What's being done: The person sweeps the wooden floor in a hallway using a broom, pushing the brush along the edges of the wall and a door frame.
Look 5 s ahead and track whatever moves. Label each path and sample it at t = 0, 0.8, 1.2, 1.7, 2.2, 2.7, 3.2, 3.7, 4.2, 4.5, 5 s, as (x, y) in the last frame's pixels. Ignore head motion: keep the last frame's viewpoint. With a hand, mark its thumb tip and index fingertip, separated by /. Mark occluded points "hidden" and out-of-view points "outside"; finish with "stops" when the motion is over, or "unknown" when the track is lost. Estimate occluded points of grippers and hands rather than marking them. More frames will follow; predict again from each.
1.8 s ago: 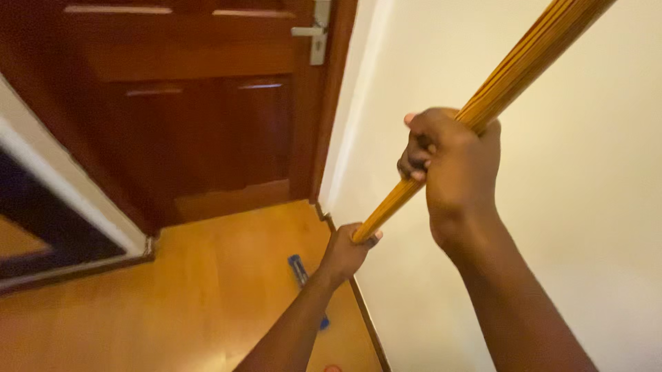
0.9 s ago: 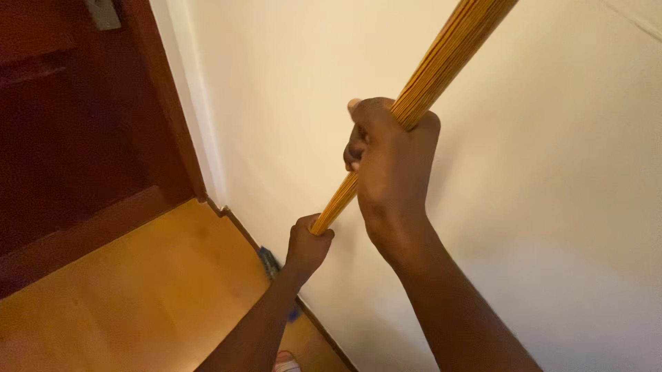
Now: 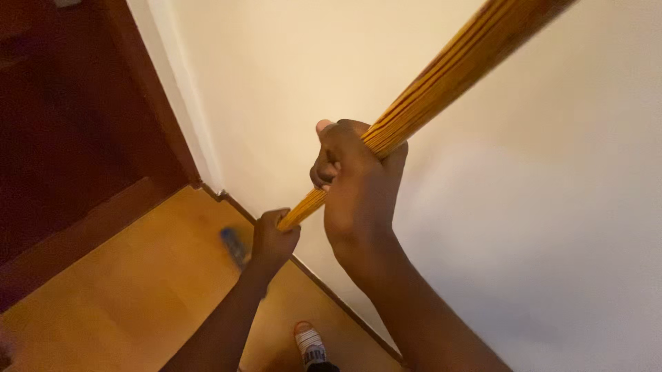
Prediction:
wooden-handled broom with blue brush: (295, 216) (244, 218) (254, 202) (237, 231) (244, 198) (235, 227) (229, 190) (273, 198) (270, 182) (278, 192) (283, 202)
left hand: (296, 224)/(291, 228) (260, 222)/(254, 225) (272, 209)/(263, 218) (248, 234)/(242, 240) (268, 198)/(253, 199) (256, 229)/(244, 229) (259, 185)/(242, 198) (299, 195)/(278, 213) (289, 186)/(282, 196) (288, 205)/(279, 208) (294, 208)/(284, 215)
right hand: (324, 125)/(346, 173) (263, 135)/(293, 181) (255, 133)/(279, 163) (275, 136)/(283, 168) (252, 156)/(249, 191) (249, 160)/(278, 198) (263, 81)/(302, 138) (288, 91)/(310, 138) (249, 72)/(279, 140) (292, 106)/(305, 142) (313, 101)/(336, 139)

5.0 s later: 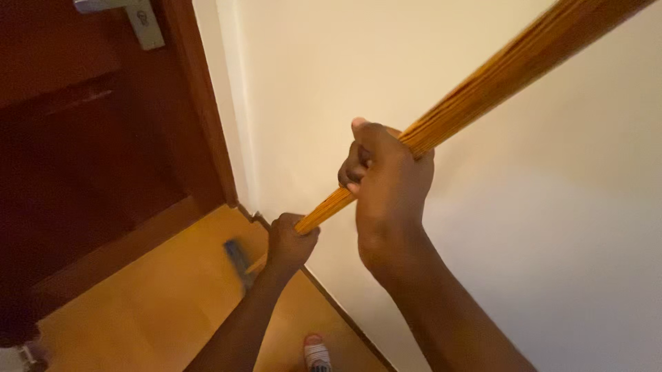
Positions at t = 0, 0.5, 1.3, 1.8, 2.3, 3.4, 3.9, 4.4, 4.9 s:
wooden-handled broom with blue brush: (313, 218) (287, 243) (264, 224) (208, 239) (188, 204) (189, 197) (123, 226) (61, 235) (55, 228)
left hand: (317, 224)/(307, 231) (292, 254)/(282, 257) (279, 237)/(270, 244) (231, 243)/(223, 241) (219, 216)/(215, 216) (229, 201)/(220, 210) (163, 228)/(161, 235) (138, 226)/(134, 232) (121, 220)/(125, 220)
right hand: (359, 127)/(380, 163) (325, 166)/(339, 198) (266, 154)/(287, 184) (227, 147)/(252, 184) (148, 131)/(167, 165) (134, 141)/(155, 180) (89, 121)/(103, 149) outside outside

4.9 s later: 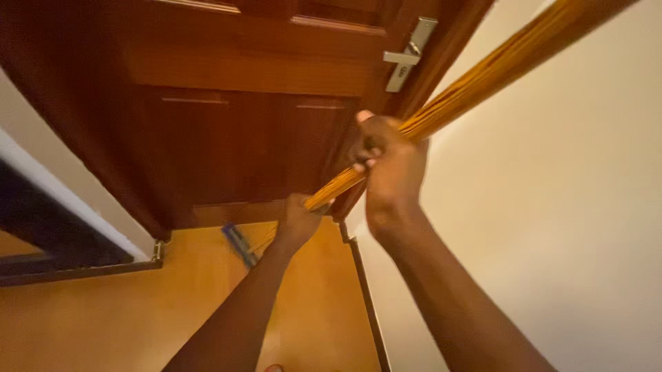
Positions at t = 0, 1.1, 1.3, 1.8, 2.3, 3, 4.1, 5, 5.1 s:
wooden-handled broom with blue brush: (323, 195) (332, 201) (276, 215) (320, 209) (333, 200) (254, 217) (297, 230) (310, 239) (293, 249)
left hand: (329, 202)/(328, 202) (338, 210)/(327, 208) (286, 215)/(278, 211) (331, 212)/(330, 211) (341, 210)/(334, 207) (267, 221)/(262, 214) (297, 239)/(292, 236) (313, 243)/(305, 249) (294, 253)/(289, 253)
right hand: (364, 116)/(374, 141) (358, 162)/(374, 174) (292, 189)/(307, 207) (329, 174)/(350, 199) (351, 163)/(366, 175) (257, 172)/(267, 188) (334, 145)/(337, 176) (344, 170)/(357, 196) (335, 185)/(339, 201)

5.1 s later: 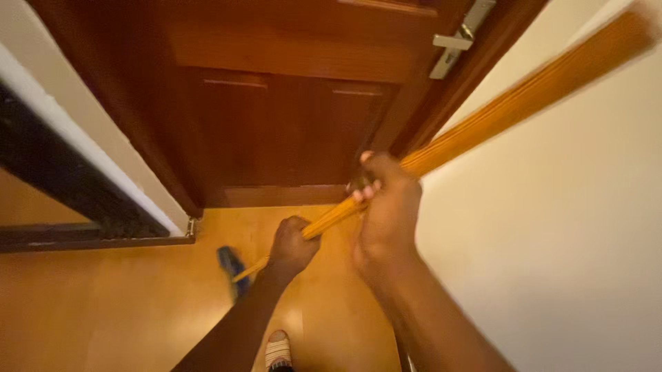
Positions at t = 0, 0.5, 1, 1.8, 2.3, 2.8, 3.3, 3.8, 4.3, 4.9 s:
wooden-handled broom with blue brush: (320, 224) (401, 228) (395, 266) (388, 290) (217, 331) (227, 342) (189, 364) (155, 351) outside outside
left hand: (319, 231)/(314, 231) (398, 232)/(385, 239) (383, 272)/(372, 276) (389, 294)/(379, 299) (232, 328)/(226, 330) (254, 330)/(247, 333) (211, 357)/(210, 352) (192, 335)/(192, 329) (156, 369)/(152, 365) outside
right hand: (368, 157)/(371, 173) (478, 146)/(475, 174) (446, 203)/(468, 232) (451, 216)/(469, 253) (244, 296)/(246, 308) (249, 298)/(250, 308) (240, 317)/(235, 327) (179, 318)/(195, 364) (118, 357)/outside outside

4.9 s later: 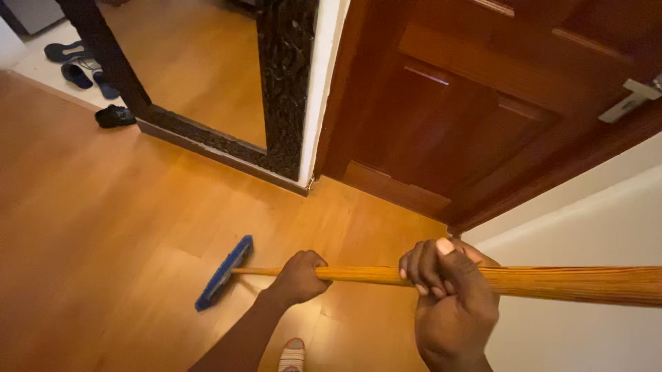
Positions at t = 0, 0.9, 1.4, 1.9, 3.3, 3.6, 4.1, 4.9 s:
wooden-handled broom with blue brush: (335, 273) (300, 278) (291, 267) (255, 274) outside (646, 208) (526, 173) (549, 142)
left hand: (325, 280)/(323, 275) (299, 281)/(289, 273) (289, 270)/(282, 264) (253, 273)/(249, 261) (605, 244)/(595, 240) (565, 207)/(558, 202) (480, 178)/(472, 178) (524, 177)/(524, 176)
right hand: (451, 241)/(449, 278) (393, 252)/(384, 289) (396, 240)/(394, 283) (345, 257)/(325, 282) outside outside outside (642, 73)/outside

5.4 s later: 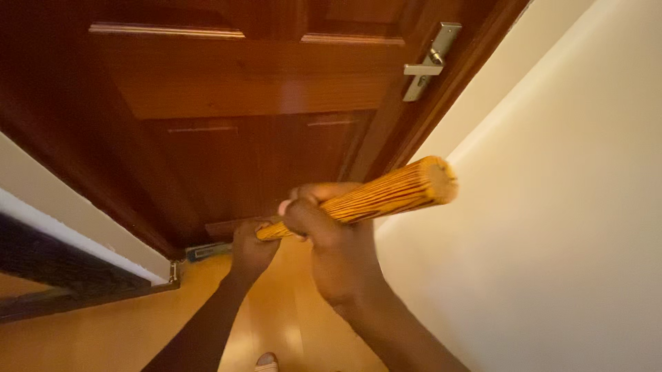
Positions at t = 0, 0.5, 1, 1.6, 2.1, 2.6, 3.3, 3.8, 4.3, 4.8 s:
wooden-handled broom with blue brush: (271, 231) (371, 226) (315, 236) (339, 236) (401, 233) (334, 253) (362, 236) (402, 233) (492, 244) (531, 261)
left hand: (278, 231)/(278, 227) (375, 231)/(374, 235) (308, 238)/(301, 233) (340, 233)/(340, 228) (392, 240)/(385, 243) (325, 258)/(320, 261) (359, 242)/(351, 241) (403, 241)/(385, 246) (471, 241)/(455, 252) (490, 251)/(478, 254)
right hand: (289, 206)/(312, 233) (401, 205)/(416, 240) (368, 199)/(394, 232) (383, 206)/(395, 242) (469, 198)/(494, 235) (424, 186)/(439, 210) (447, 163)/(454, 185) (560, 139)/(576, 174) outside outside

